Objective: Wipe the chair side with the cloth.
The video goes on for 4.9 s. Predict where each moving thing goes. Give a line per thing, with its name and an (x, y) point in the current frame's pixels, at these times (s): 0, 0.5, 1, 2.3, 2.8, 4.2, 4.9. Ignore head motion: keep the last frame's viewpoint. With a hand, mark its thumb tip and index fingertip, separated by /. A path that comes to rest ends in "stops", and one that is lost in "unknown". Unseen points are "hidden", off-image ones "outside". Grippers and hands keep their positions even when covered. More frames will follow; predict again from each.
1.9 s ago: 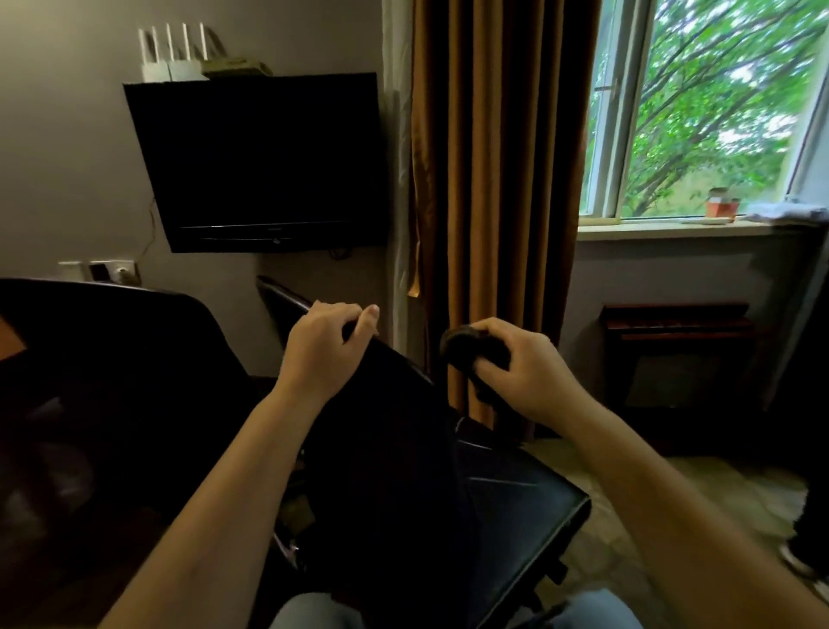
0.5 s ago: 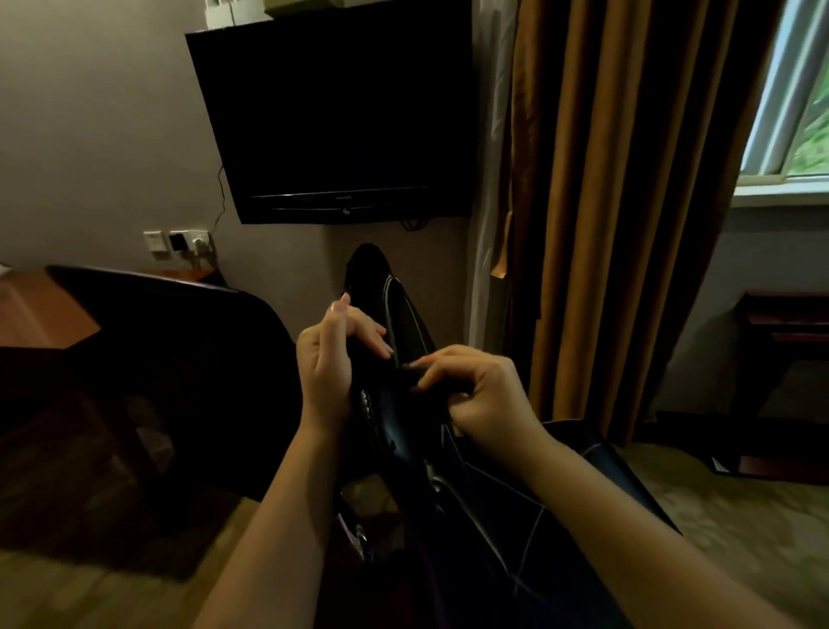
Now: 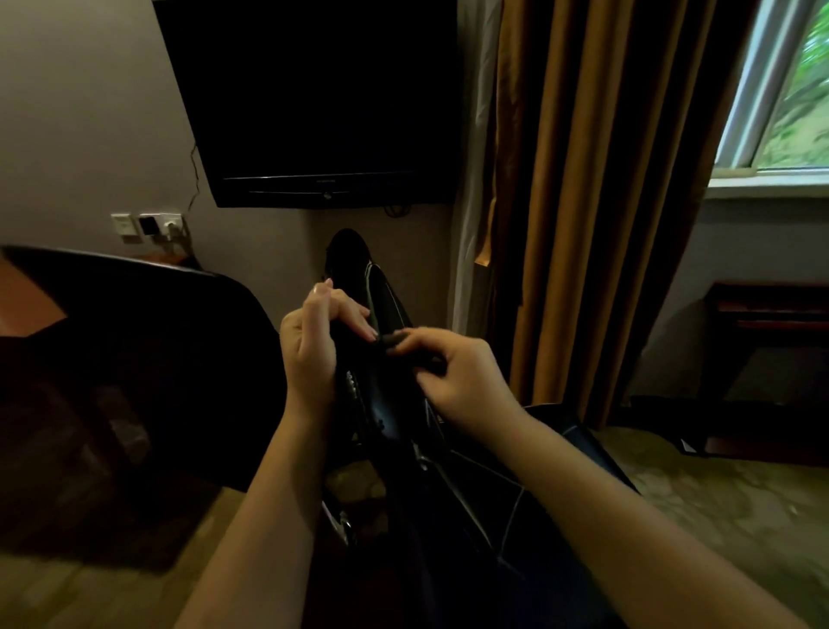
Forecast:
dark cleaning cloth: (417, 359) (432, 391) (425, 378) (437, 363) (394, 292) (422, 372) (463, 429)
black leather chair with white stitching: (434, 473) (432, 475) (429, 469) (440, 462) (420, 450) (427, 469) (468, 510)
left hand: (321, 287)/(371, 331) (322, 292)/(377, 329) (325, 290)/(378, 331) (388, 261)/(364, 237) (353, 258)/(327, 254) (345, 263)/(314, 236) (359, 289)/(380, 353)
right hand: (418, 375)/(389, 352) (427, 411)/(409, 398) (422, 399)/(406, 389) (427, 381)/(404, 348) (386, 303)/(376, 288) (409, 392)/(395, 365) (447, 453)/(434, 416)

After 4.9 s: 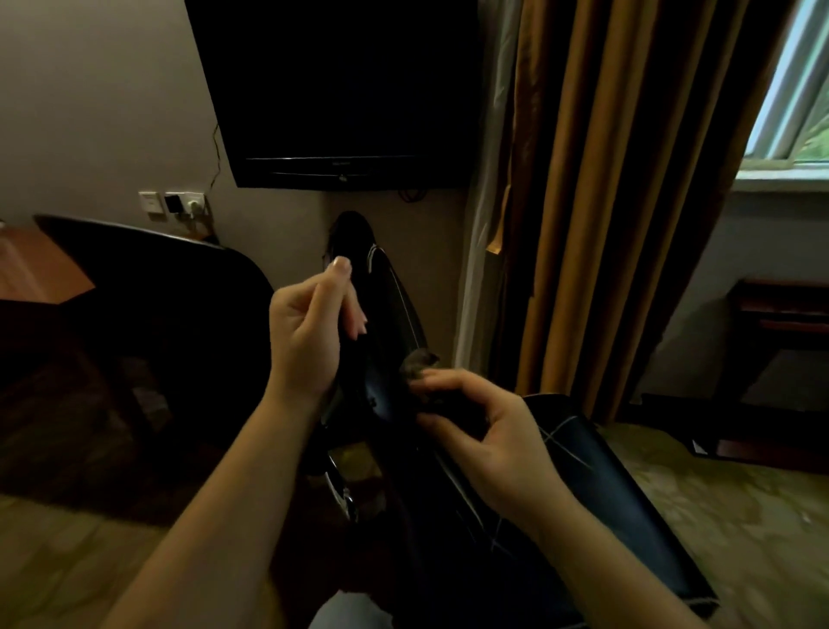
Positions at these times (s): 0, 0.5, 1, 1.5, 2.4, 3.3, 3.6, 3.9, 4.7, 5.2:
dark cleaning cloth: (438, 399) (393, 290) (411, 401) (394, 293) (421, 391) (439, 434) (440, 394) (433, 309) (376, 243) (427, 290)
black leather chair with white stitching: (434, 473) (422, 436) (414, 455) (417, 429) (424, 479) (444, 523) (439, 463) (446, 449) (431, 441) (435, 454)
left hand: (342, 260)/(361, 322) (324, 261)/(350, 326) (311, 260)/(345, 315) (320, 259)/(346, 322) (330, 273)/(346, 345) (338, 265)/(347, 347) (350, 247)/(357, 324) (338, 250)/(347, 320) (339, 257)/(348, 330) (336, 260)/(345, 336)
right hand: (421, 422)/(410, 385) (380, 299)/(367, 277) (399, 426)/(388, 400) (383, 301)/(368, 284) (399, 411)/(388, 389) (419, 456)/(399, 406) (423, 411)/(407, 371) (418, 315)/(404, 292) (366, 247)/(357, 225) (417, 295)/(405, 278)

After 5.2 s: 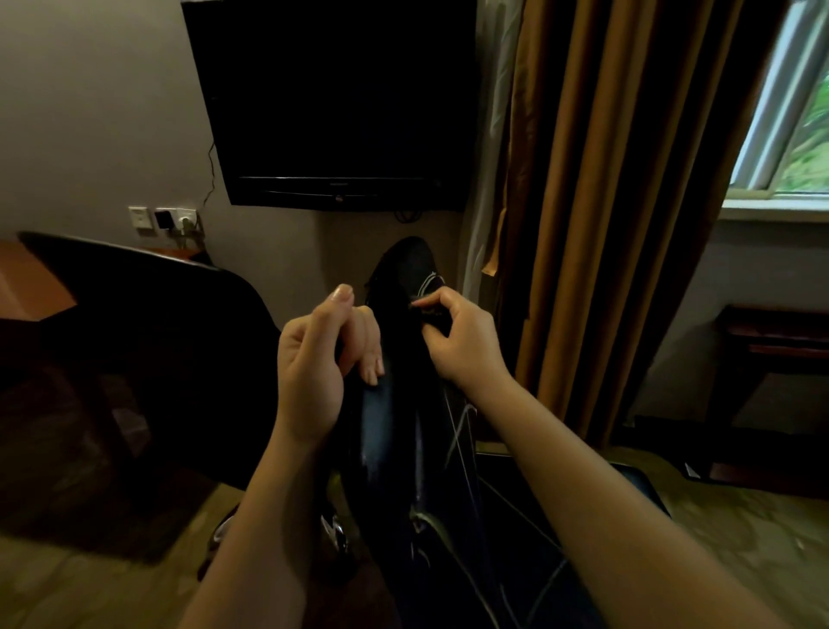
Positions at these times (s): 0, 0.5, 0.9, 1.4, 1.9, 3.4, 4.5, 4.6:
dark cleaning cloth: (433, 316) (450, 405) (434, 319) (459, 440) (442, 363) (460, 433) (471, 518) (479, 555)
black leather chair with white stitching: (453, 499) (448, 510) (456, 501) (457, 524) (464, 528) (465, 561) (442, 572) (440, 577)
left hand: (347, 289)/(356, 370) (344, 296)/(358, 375) (348, 296)/(359, 375) (337, 301)/(355, 384) (343, 295)/(357, 376) (342, 303)/(370, 387) stops
right hand: (423, 321)/(411, 304) (423, 427)/(406, 398) (425, 328)/(408, 312) (432, 471)/(416, 443) (426, 374)/(414, 351) (433, 451)/(426, 422) (435, 532)/(431, 486) (448, 556)/(448, 510)

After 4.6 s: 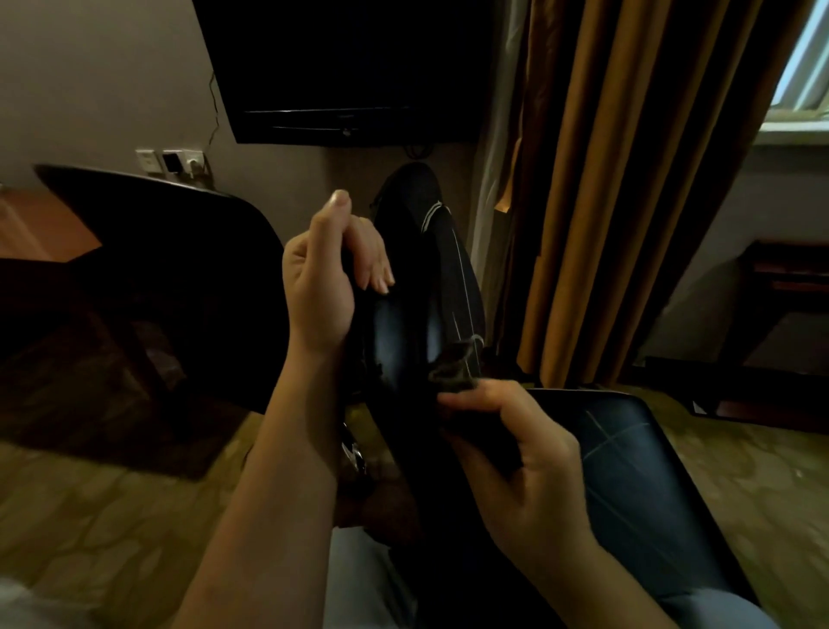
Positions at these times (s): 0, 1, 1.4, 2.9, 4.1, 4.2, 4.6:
dark cleaning cloth: (473, 421) (506, 471) (475, 426) (481, 442) (496, 442) (474, 429) (506, 471)
black leather chair with white stitching: (438, 441) (475, 438) (441, 453) (442, 475) (451, 493) (445, 496) (464, 486)
left hand: (345, 200)/(372, 275) (377, 305)/(404, 381) (373, 309)/(408, 385) (377, 311)/(415, 381) stops
right hand: (446, 424)/(445, 384) (479, 499)/(485, 444) (440, 458)/(444, 392) (452, 462)/(462, 411) (456, 449)/(465, 408) (444, 439)/(449, 393) (475, 480)/(481, 447)

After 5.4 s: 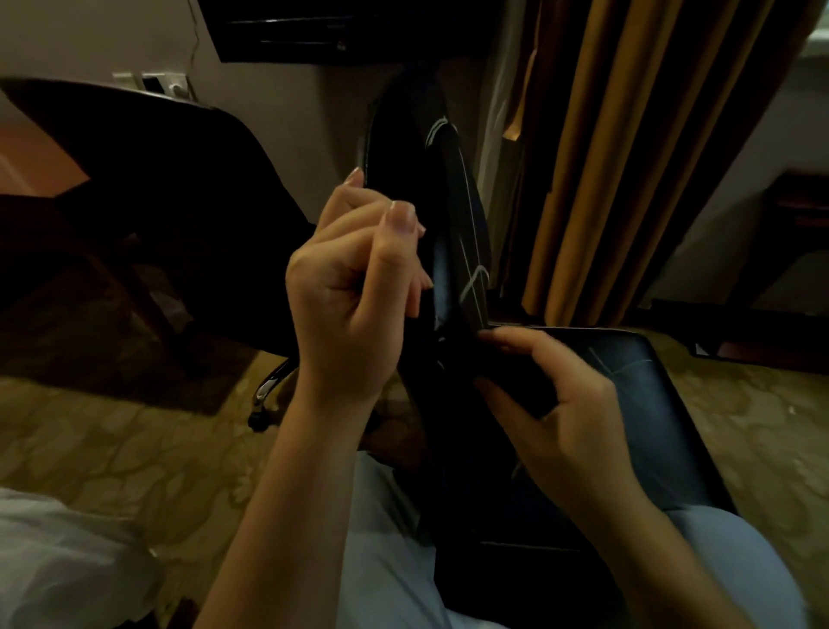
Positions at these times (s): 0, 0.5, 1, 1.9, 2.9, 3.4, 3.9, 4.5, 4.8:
dark cleaning cloth: (510, 371) (512, 386) (488, 347) (522, 381) (500, 330) (526, 382) (516, 388) (514, 387) (517, 366)
black leather chair with white stitching: (464, 376) (463, 380) (443, 391) (462, 373) (459, 387) (476, 378) (471, 376) (463, 373) (464, 379)
left hand: (376, 208)/(420, 288) (375, 212)/(415, 296) (376, 213)/(415, 298) (377, 217)/(416, 306) stops
right hand: (473, 379)/(483, 326) (478, 403)/(480, 360) (447, 355)/(456, 319) (486, 389)/(495, 372) (454, 348)/(463, 312) (488, 398)/(493, 373) (489, 418)/(496, 387) (481, 400)/(493, 353) (484, 376)/(487, 332)

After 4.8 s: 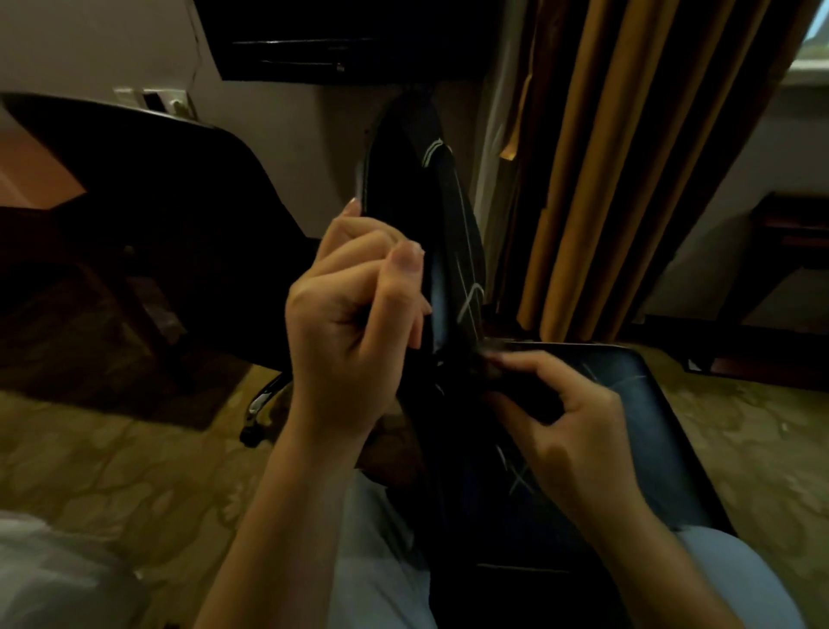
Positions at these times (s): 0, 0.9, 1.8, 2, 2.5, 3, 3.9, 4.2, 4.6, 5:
dark cleaning cloth: (516, 386) (494, 354) (513, 402) (529, 429) (514, 394) (502, 366) (505, 387) (537, 405) (510, 387) (525, 393)
black leather chair with white stitching: (464, 402) (457, 401) (467, 402) (486, 399) (470, 398) (464, 404) (460, 403) (479, 400) (466, 402) (471, 401)
right hand: (483, 396)/(485, 353) (456, 368)/(465, 325) (475, 412)/(480, 385) (501, 439)/(499, 418) (483, 409)/(487, 387) (465, 380)/(472, 342) (478, 394)/(480, 365) (509, 412)/(508, 390) (486, 386)/(478, 361) (491, 393)/(491, 370)

